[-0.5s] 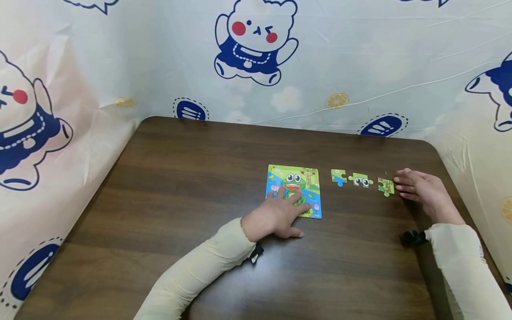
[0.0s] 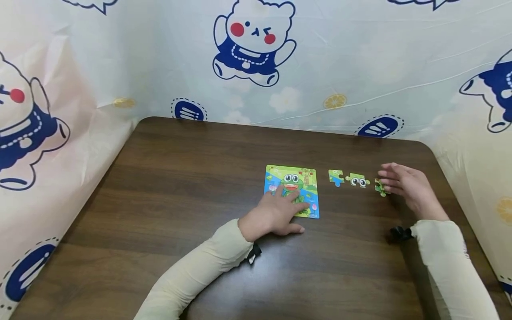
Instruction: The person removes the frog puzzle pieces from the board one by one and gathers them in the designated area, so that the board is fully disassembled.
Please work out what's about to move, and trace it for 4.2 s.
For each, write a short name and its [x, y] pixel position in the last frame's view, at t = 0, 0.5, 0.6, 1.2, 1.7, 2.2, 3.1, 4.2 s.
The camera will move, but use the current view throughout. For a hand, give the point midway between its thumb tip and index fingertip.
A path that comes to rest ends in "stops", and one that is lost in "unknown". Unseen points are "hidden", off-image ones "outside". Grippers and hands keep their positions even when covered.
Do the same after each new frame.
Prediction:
left hand: [300, 218] [295, 204] [292, 198] unknown
right hand: [377, 164] [330, 154] [322, 154] [288, 164] [277, 171] [275, 175] [273, 173] [271, 177]

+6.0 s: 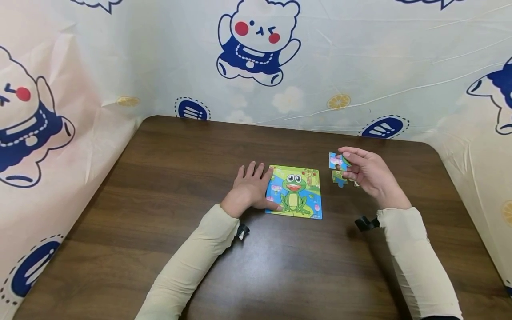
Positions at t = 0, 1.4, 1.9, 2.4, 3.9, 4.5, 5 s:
blue puzzle piece with pink lotus: [338, 162] [360, 168] [359, 169] [346, 189] [342, 201] stops
right hand: [333, 152] [359, 160] [359, 160] [343, 180] [360, 168] [359, 140] [355, 134]

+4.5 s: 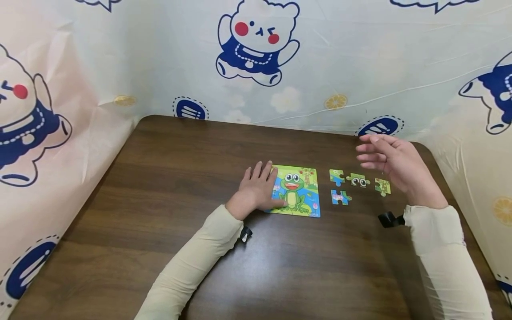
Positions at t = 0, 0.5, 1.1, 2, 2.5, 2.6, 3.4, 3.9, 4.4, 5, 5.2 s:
puzzle piece with frog mouth: [292, 189] [292, 189] [292, 189] [292, 189] [292, 189] [292, 189] [292, 187] [292, 185] [293, 185] [299, 171] [303, 166]
right hand: [357, 139] [353, 134] [315, 141] [294, 167] [287, 175] [286, 175] [286, 175] [286, 177] [288, 179] [295, 161] [298, 158]

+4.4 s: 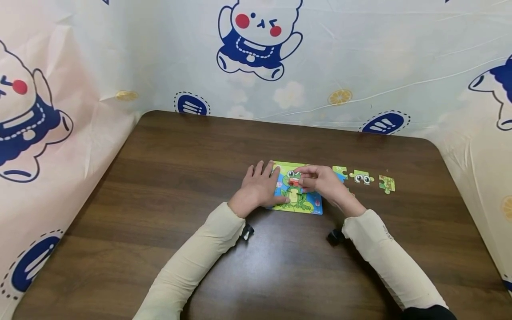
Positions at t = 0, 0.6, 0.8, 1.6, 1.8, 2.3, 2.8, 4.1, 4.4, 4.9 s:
puzzle piece with frog mouth: [295, 182] [301, 168] [304, 163] [329, 163] [342, 166] [367, 171] [385, 169] [382, 181] [375, 190] [366, 198]
right hand: [290, 176] [297, 158] [300, 154] [324, 154] [338, 157] [365, 163] [382, 160] [378, 172] [371, 183] [362, 189]

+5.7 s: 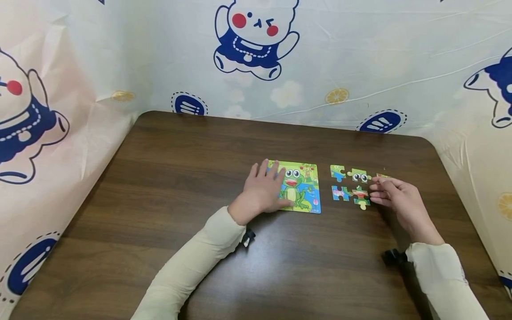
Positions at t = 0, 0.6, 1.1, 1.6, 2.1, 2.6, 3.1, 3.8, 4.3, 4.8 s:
blue and green pond puzzle piece: [310, 188] [310, 188] [310, 188] [310, 188] [310, 188] [310, 188] [309, 188] [310, 184] [316, 175] [324, 164]
left hand: [283, 187] [302, 225] stops
right hand: [370, 179] [348, 154] [328, 139] [313, 133] [310, 148] [300, 169] [300, 176] [302, 176] [312, 162] [321, 154]

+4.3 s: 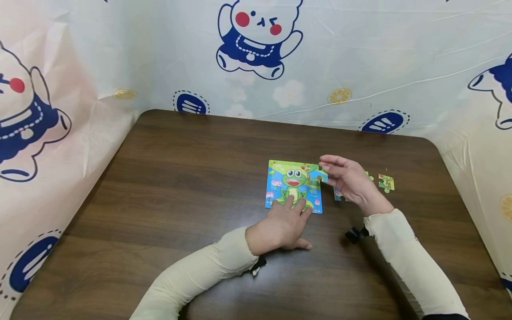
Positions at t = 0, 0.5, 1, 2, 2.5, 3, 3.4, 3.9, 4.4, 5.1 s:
blue and green pond puzzle piece: [318, 175] [326, 165] [336, 156] [374, 147] [383, 156] [418, 175] [416, 177] [397, 194] [388, 202] [387, 206]
right hand: [314, 162] [324, 154] [335, 145] [377, 139] [388, 147] [424, 168] [423, 171] [401, 186] [389, 193] [393, 196]

